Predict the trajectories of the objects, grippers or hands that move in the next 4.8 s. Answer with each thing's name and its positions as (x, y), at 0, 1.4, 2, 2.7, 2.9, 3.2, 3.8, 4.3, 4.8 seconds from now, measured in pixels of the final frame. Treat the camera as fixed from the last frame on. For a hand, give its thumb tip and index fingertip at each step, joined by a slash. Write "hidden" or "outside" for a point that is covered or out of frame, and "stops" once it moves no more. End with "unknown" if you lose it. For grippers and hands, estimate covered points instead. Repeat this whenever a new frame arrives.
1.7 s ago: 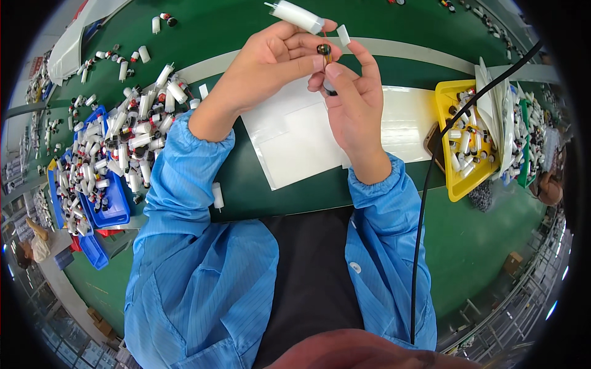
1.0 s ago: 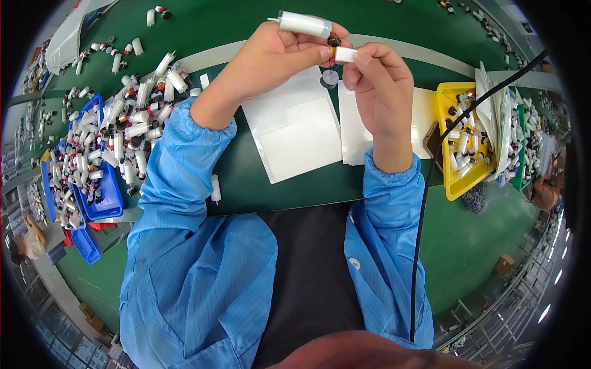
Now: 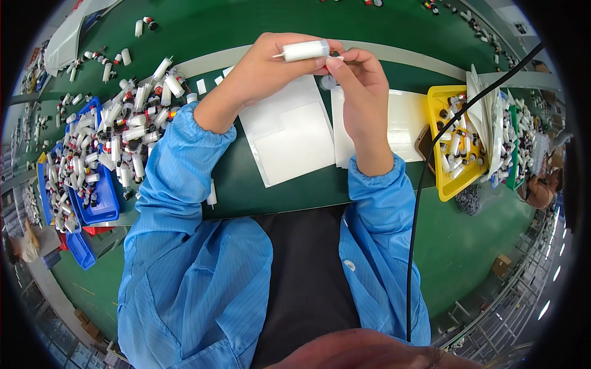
white cylinder with wired battery: (306, 50) (344, 73) (256, 41) (160, 30) (139, 31) stops
white cylinder with wired battery: hidden outside outside outside outside outside (299, 6) (305, 4) (306, 18)
small white adhesive pad: hidden hidden hidden hidden hidden (344, 44) (341, 31) (348, 37) (332, 51)
left hand: (324, 62)/(337, 49) (323, 57)/(333, 19) outside/(162, 0) outside outside outside (311, 46)/(327, 29) (313, 49)/(319, 29) (311, 46)/(326, 35)
right hand: (333, 64)/(342, 57) (308, 86)/(345, 38) (287, 124)/(276, 106) (299, 118)/(294, 107) (300, 117)/(297, 109) (314, 83)/(333, 61) (313, 68)/(342, 44) (323, 64)/(354, 47) (344, 59)/(347, 49)

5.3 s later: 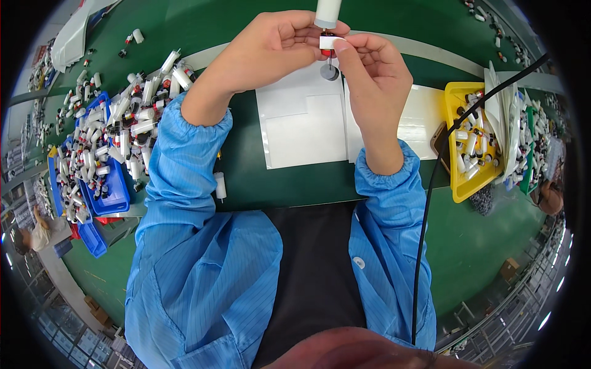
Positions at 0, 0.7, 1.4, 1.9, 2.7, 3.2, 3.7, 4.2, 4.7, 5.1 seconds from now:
white cylinder with wired battery: (328, 11) (281, 23) (173, 45) (129, 65) (129, 65) (129, 65) (129, 65) (129, 65) (129, 65) hidden
white cylinder with wired battery: hidden hidden outside outside outside outside (304, 10) (309, 20) (290, 39) (152, 39)
small white adhesive pad: hidden hidden hidden hidden (347, 29) (350, 36) (330, 47) (331, 45) (324, 47) hidden
left hand: (322, 47)/(343, 29) (311, 24)/(316, 5) outside outside (310, 14)/(330, 11) (318, 31)/(321, 8) (326, 46)/(335, 26) (326, 52)/(337, 32) (305, 42)/(315, 20) (160, 28)/(153, 17)
right hand: (341, 46)/(345, 39) (344, 52)/(334, 42) (316, 114)/(317, 102) (322, 116)/(322, 107) (324, 57)/(354, 37) (328, 60)/(358, 44) (348, 49)/(343, 43) (343, 46)/(342, 43) (335, 58)/(327, 47) (325, 110)/(318, 99)

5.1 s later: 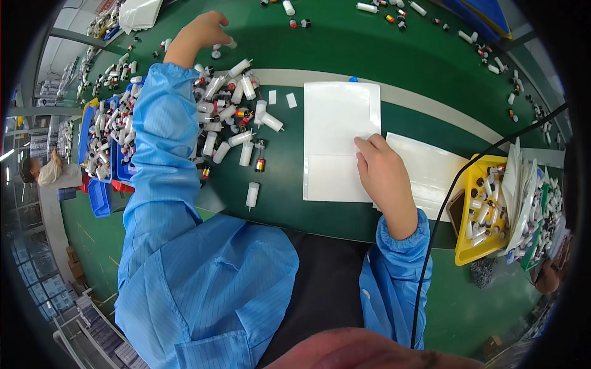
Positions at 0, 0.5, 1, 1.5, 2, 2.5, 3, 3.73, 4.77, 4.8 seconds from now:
white cylinder with wired battery: (228, 42) (185, 45) (185, 45) hidden hidden hidden hidden hidden hidden hidden
white cylinder with wired battery: (288, 7) (303, 13) (336, 28) (375, 60) (384, 61) (382, 66) (387, 77) (379, 88) (259, 37) (259, 37)
small white adhesive pad: hidden (361, 159) (383, 130) (408, 94) (408, 98) (411, 97) (388, 101) (396, 114) hidden hidden
left hand: (234, 33)/(230, 20) outside/(295, 8) (322, 14)/(350, 32) (374, 70)/(395, 73) (385, 103)/(392, 75) (387, 90)/(395, 73) (389, 101)/(400, 80) (391, 113)/(407, 95) outside/(224, 3) outside
right hand: (364, 155)/(360, 143) (365, 161)/(370, 153) (364, 150)/(366, 143) (384, 116)/(409, 104) (387, 114)/(412, 106) (395, 112)/(414, 107) (397, 107)/(398, 103) (400, 120)/(390, 94) (369, 154)/(370, 148) (368, 154)/(369, 149)

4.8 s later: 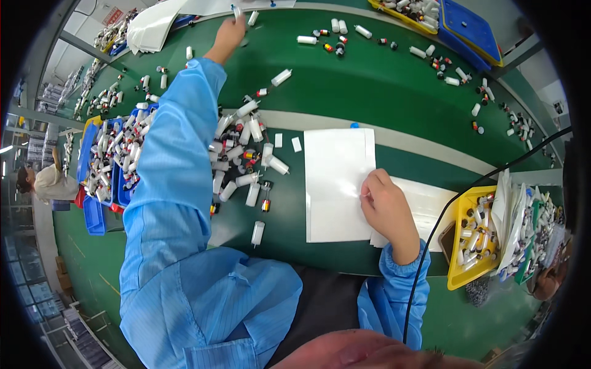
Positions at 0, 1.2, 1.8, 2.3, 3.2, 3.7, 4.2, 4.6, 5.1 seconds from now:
white cylinder with wired battery: (237, 14) (377, 121) (374, 122) (379, 137) (374, 161) (304, 67) stops
white cylinder with wired battery: hidden hidden hidden hidden hidden (268, 38) (266, 35) (290, 54) (348, 112)
small white adhesive pad: hidden (399, 139) (408, 145) (390, 155) hidden hidden hidden hidden hidden
white sheet of adhesive pads: (340, 184) (340, 184) (340, 184) (340, 184) (340, 184) (341, 186) (340, 184) (340, 186) (348, 201)
left hand: (245, 18)/(244, 30) (378, 123)/(398, 133) (384, 144)/(392, 126) (382, 149)/(395, 138) (387, 174)/(404, 162) (290, 67)/(292, 52) (265, 36)/(258, 30) (320, 1)/(327, 25) (350, 94)/(359, 126)
right hand: (368, 196)/(369, 191) (380, 162)/(403, 144) (393, 163)/(409, 148) (403, 160)/(395, 154) (397, 170)/(418, 136) (375, 177)/(377, 165) (373, 198)/(370, 186) (371, 198)/(369, 189) (377, 179)/(394, 164)

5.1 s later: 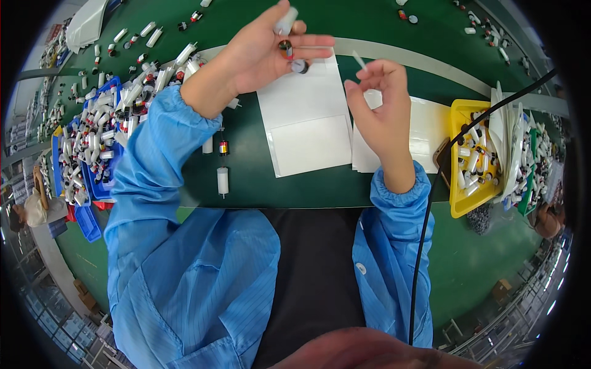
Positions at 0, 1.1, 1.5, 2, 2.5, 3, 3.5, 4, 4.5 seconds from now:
white cylinder with wired battery: (286, 20) (305, 15) (319, 32) (315, 40) (253, 23) (201, 17) stops
white cylinder with wired battery: hidden hidden hidden hidden hidden outside outside outside (303, 13)
small white adhesive pad: (359, 61) (368, 51) (340, 68) (338, 70) hidden hidden hidden hidden hidden
white sheet of adhesive pads: (305, 115) (305, 115) (305, 115) (305, 115) (305, 115) (296, 104) (299, 101) (306, 118) (306, 118)
left hand: (287, 4)/(306, 35) (331, 53)/(346, 39) (332, 69)/(350, 56) (337, 73)/(351, 60) (238, 10)/outside outside outside outside (289, 6)/(324, 20)
right hand: (343, 91)/(360, 70) (375, 62)/(379, 53) (353, 67)/(352, 61) (351, 70)/(358, 62) (294, 126)/(292, 118) (289, 146)/(283, 138) (290, 148)/(279, 138) (288, 147)/(287, 139) (316, 82)/(345, 54)

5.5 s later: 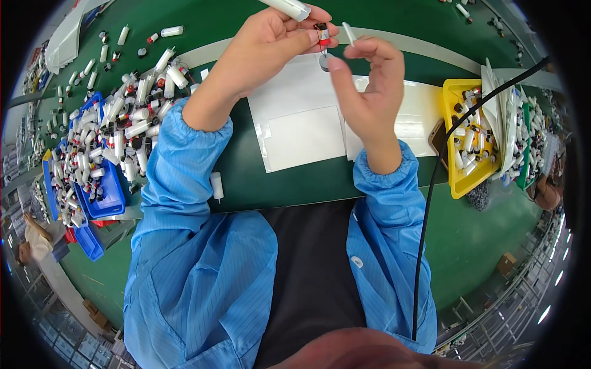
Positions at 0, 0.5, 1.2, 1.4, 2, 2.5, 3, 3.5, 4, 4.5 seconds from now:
white cylinder with wired battery: (288, 6) (296, 17) (294, 41) (287, 48) hidden hidden (147, 37) stops
white cylinder with wired battery: outside outside outside outside outside outside outside (301, 11) (303, 4) (304, 11)
small white adhesive pad: (349, 34) (328, 49) (341, 51) (340, 56) hidden hidden hidden hidden hidden hidden
small white adhesive pad: hidden hidden hidden hidden hidden hidden hidden (332, 36) (371, 31) (355, 42)
white sheet of adhesive pads: (297, 116) (297, 116) (297, 116) (297, 116) (290, 98) (290, 98) (295, 117) stops
left hand: (316, 32)/(325, 16) (323, 44)/(335, 30) (336, 49)/(351, 31) (329, 49)/(339, 33) outside outside outside outside/(333, 3) (332, 43)/(338, 11) (326, 40)/(339, 20)
right hand: (337, 60)/(356, 46) (343, 49)/(340, 42) (346, 45)/(343, 35) (345, 51)/(330, 36) (286, 132)/(284, 125) (289, 135)/(282, 128) (287, 133)/(283, 120) (308, 75)/(339, 45) (335, 62)/(371, 42) (363, 54)/(364, 45)

